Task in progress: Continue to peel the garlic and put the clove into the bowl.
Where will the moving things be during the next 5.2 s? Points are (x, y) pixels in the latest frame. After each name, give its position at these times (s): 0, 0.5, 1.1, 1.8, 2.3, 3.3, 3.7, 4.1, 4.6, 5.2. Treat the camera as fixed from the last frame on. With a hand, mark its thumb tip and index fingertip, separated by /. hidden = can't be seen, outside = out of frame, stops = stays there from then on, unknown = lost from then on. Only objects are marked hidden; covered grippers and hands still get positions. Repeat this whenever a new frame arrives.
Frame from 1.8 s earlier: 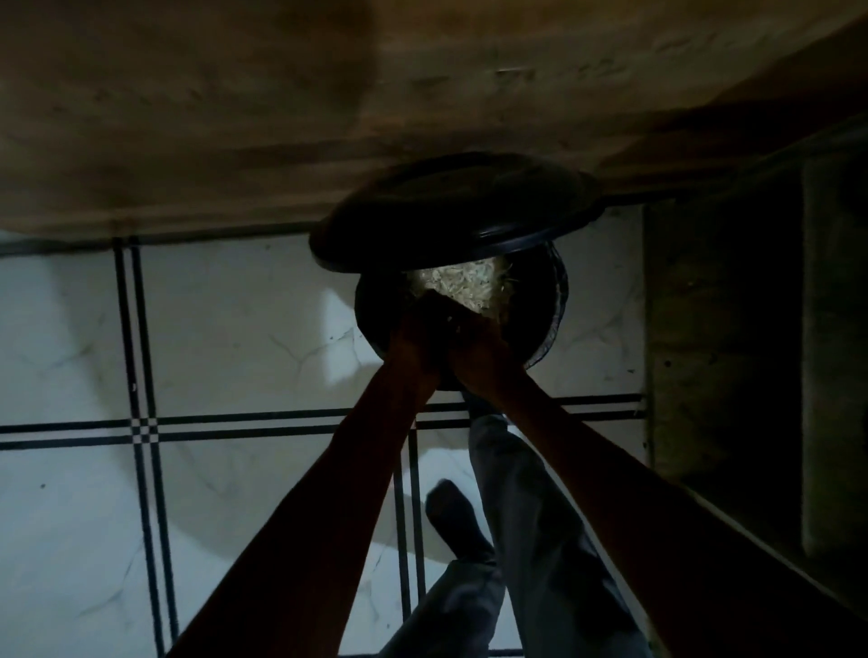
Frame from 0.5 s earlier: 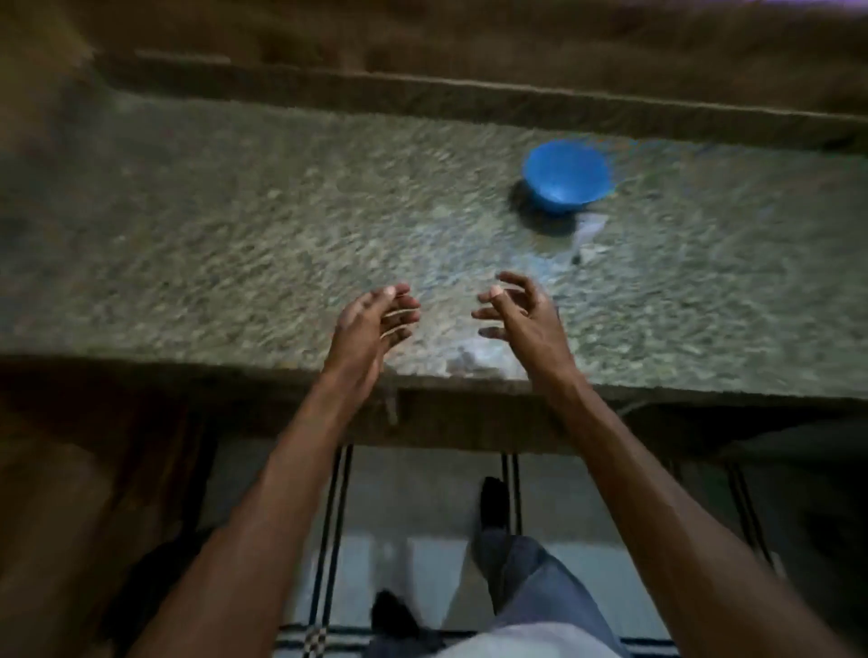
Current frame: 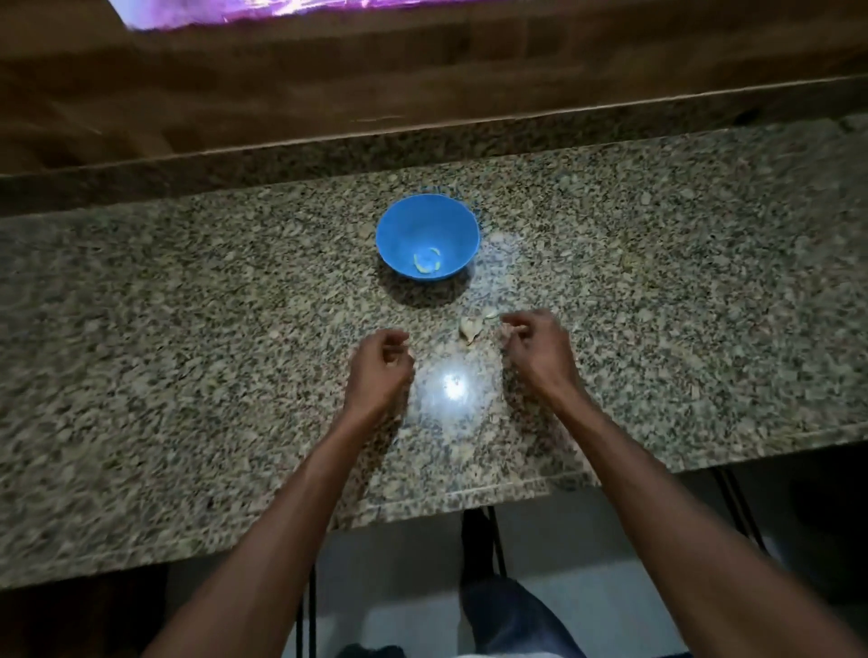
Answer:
peeled garlic clove: (492, 315) (487, 258) hidden hidden hidden hidden hidden hidden hidden hidden
garlic clove: hidden hidden hidden hidden hidden (432, 335) (457, 340) (456, 344) (458, 341) hidden
left hand: (409, 353)/(407, 339) (405, 334)/(406, 323) (426, 320)/(428, 313) (462, 335)/(452, 322) (454, 332)/(449, 331) (430, 340)/(432, 327) (456, 345)/(453, 338) (446, 344)/(450, 338) (425, 365)/(422, 342) (427, 362)/(421, 345)
right hand: (510, 334)/(502, 318) (491, 258)/(491, 252) (498, 278)/(503, 282) (467, 329)/(465, 322) (464, 333)/(462, 321) (468, 313)/(465, 303) (466, 345)/(458, 345) (465, 350)/(452, 344) (466, 345)/(461, 342) (472, 349)/(471, 363)

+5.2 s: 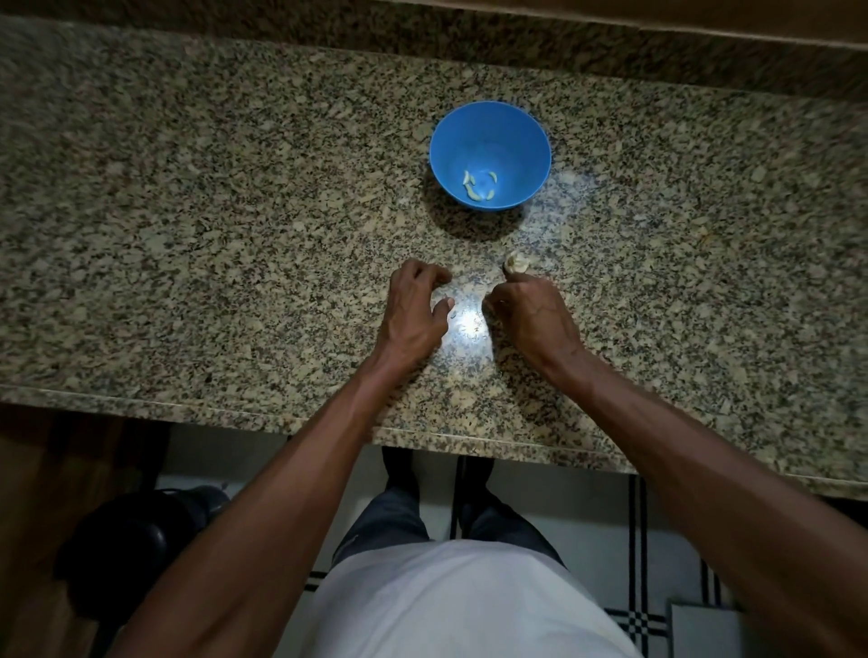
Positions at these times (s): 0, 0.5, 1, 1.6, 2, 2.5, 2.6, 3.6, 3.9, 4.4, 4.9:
left hand: (449, 300)/(448, 280) (450, 300)/(445, 281) (475, 296)/(479, 281) (466, 277)/(472, 276) (474, 294)/(469, 299) (464, 302)/(477, 310) (460, 305)/(476, 311) (472, 297)/(470, 287) (476, 294)/(469, 291) (474, 284)/(468, 281) (480, 290)/(478, 280)
right hand: (501, 299)/(496, 314) (497, 300)/(491, 309) (484, 301)/(481, 297) (478, 282)/(482, 280) (486, 294)/(483, 291) (493, 292)/(484, 290) (491, 294)/(483, 294) (482, 291)/(482, 287) (482, 293)/(480, 286) (478, 294)/(478, 284) (484, 294)/(482, 277)

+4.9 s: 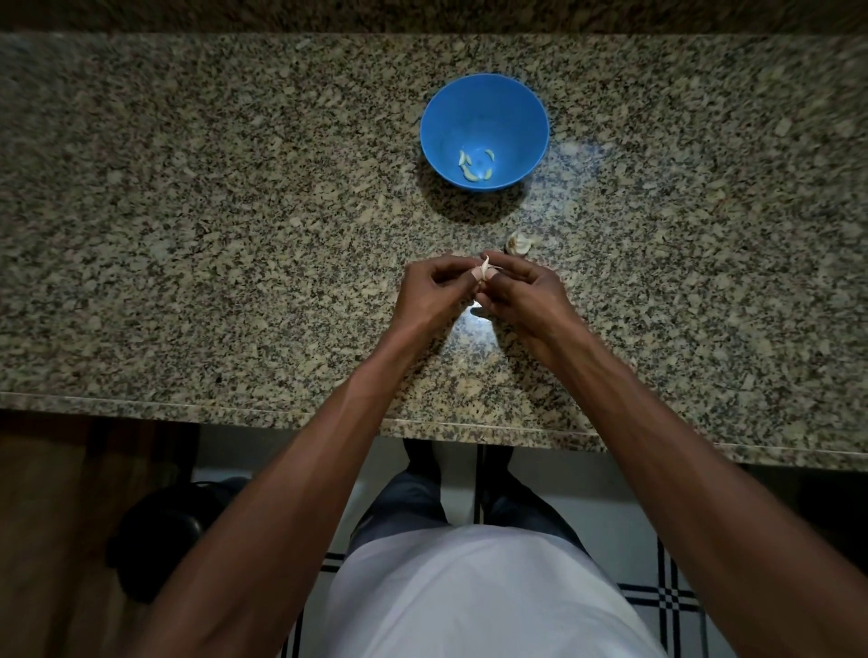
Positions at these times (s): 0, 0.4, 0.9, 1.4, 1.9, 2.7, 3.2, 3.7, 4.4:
left hand: (480, 276)/(478, 265) (477, 286)/(474, 272) (463, 285)/(471, 274) (461, 290)/(469, 277) (455, 297)/(464, 278) (465, 281)/(470, 273) (459, 270)/(468, 270) (468, 287)/(469, 292) (455, 281)/(458, 275)
right hand: (484, 279)/(482, 262) (474, 285)/(480, 275) (483, 277)/(479, 276) (484, 281)/(481, 279) (483, 276)/(480, 272) (484, 287)/(480, 287) (487, 278)/(487, 273) (491, 282)/(486, 279) (490, 289)/(481, 286)

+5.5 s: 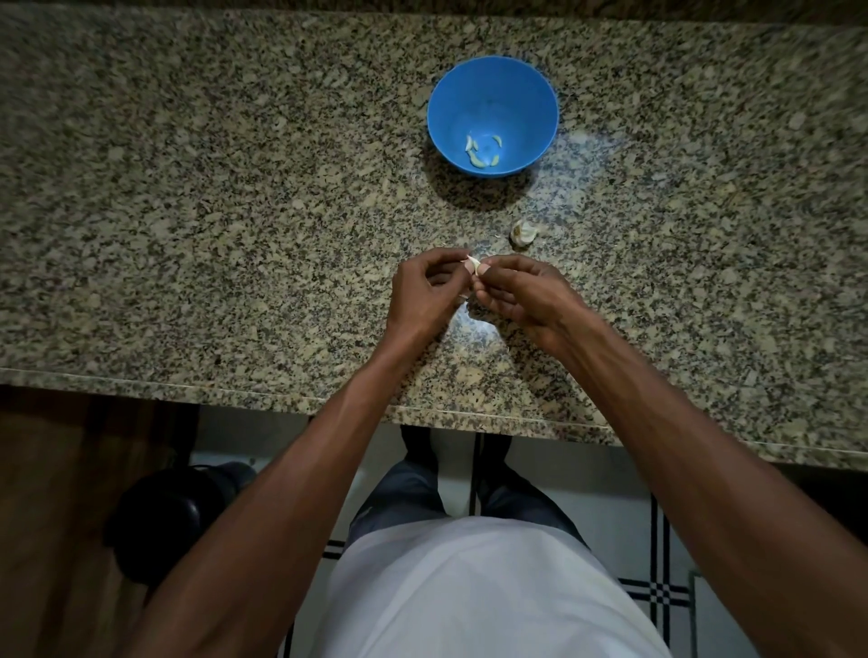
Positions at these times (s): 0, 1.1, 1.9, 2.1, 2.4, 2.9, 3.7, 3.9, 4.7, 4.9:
garlic clove: (475, 265) (475, 266) (481, 279) (487, 279) (476, 275) (474, 263) (511, 271) (519, 273) stops
garlic skin scraps: hidden hidden hidden hidden hidden (460, 264) (417, 261) (412, 261) (403, 279) (387, 287)
left hand: (468, 268)/(465, 255) (464, 267)/(463, 265) (469, 279)/(472, 277) (475, 281)/(475, 279) (465, 273)/(466, 276) (458, 265)/(459, 269) (419, 268)/(411, 253) (412, 268)/(407, 253) (403, 282)/(401, 270) (386, 288)/(384, 281)
right hand: (480, 274)/(480, 269) (482, 270)/(479, 265) (489, 286)/(484, 291) (491, 287)/(484, 295) (488, 279)/(478, 277) (482, 272)/(471, 266) (487, 278)/(490, 266) (455, 283)/(450, 254) (454, 308)/(451, 319) (434, 299)/(430, 291)

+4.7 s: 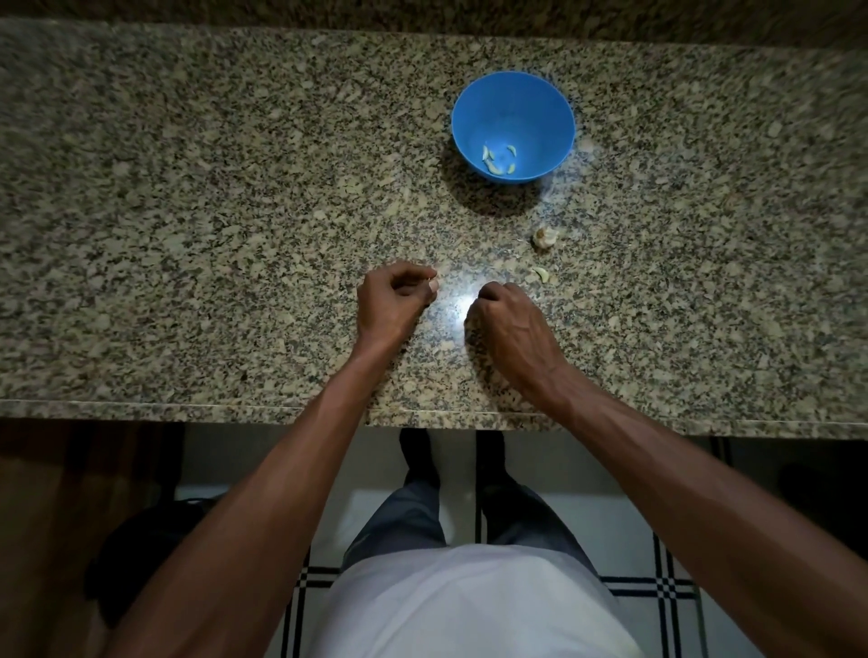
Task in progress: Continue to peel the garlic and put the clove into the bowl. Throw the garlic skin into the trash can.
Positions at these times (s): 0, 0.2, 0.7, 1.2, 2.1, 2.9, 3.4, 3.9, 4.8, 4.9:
garlic skin scraps: (434, 284) (420, 292) (134, 520) outside (154, 595) hidden hidden hidden hidden hidden
left hand: (435, 287)/(430, 275) (420, 293)/(417, 286) (139, 525)/(130, 518) outside (146, 599)/(155, 587) (27, 634)/(24, 627) (355, 324)/(359, 313) (501, 288)/(488, 257) (547, 248)/(536, 214) (559, 257)/(544, 228)
right hand: (486, 310)/(483, 321) (467, 302)/(461, 294) (127, 474)/(113, 470) outside (153, 588)/(146, 591) (23, 588)/(20, 584) (468, 299)/(452, 300) (542, 278)/(557, 281) (584, 207)/(576, 197) (575, 234)/(569, 214)

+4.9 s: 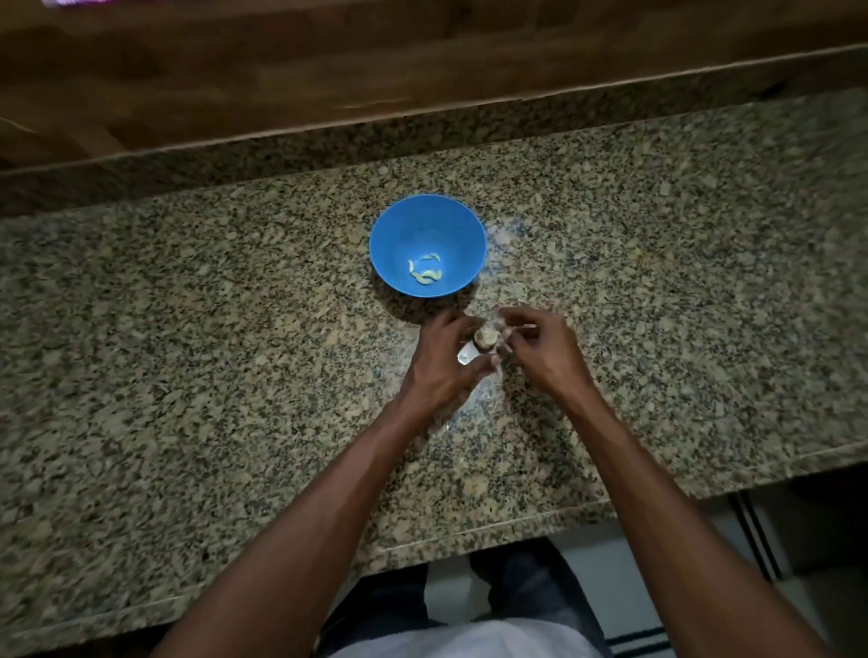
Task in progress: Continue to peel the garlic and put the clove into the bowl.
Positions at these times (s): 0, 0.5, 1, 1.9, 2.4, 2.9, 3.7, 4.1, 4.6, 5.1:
garlic bulb: (487, 335) (472, 333) (480, 340) (470, 347) (467, 342) (454, 341) stops
garlic clove: hidden hidden hidden hidden (437, 358) (462, 374) hidden hidden (459, 379) (461, 382)
left hand: (500, 357)/(481, 328) (478, 343)/(460, 333) (480, 341)/(474, 338) (478, 347)/(466, 347) (434, 364)/(435, 349) (466, 378)/(456, 374) (427, 383)/(420, 371) (426, 379)/(420, 370) (460, 387)/(454, 370) (449, 378)/(455, 376)
right hand: (510, 332)/(500, 312) (479, 340)/(475, 328) (484, 341)/(476, 332) (471, 347)/(466, 337) (470, 328)/(462, 319) (464, 371)/(459, 369) (473, 378)/(481, 382) (461, 386)/(470, 381) (465, 384)/(462, 377) (468, 376)/(471, 388)

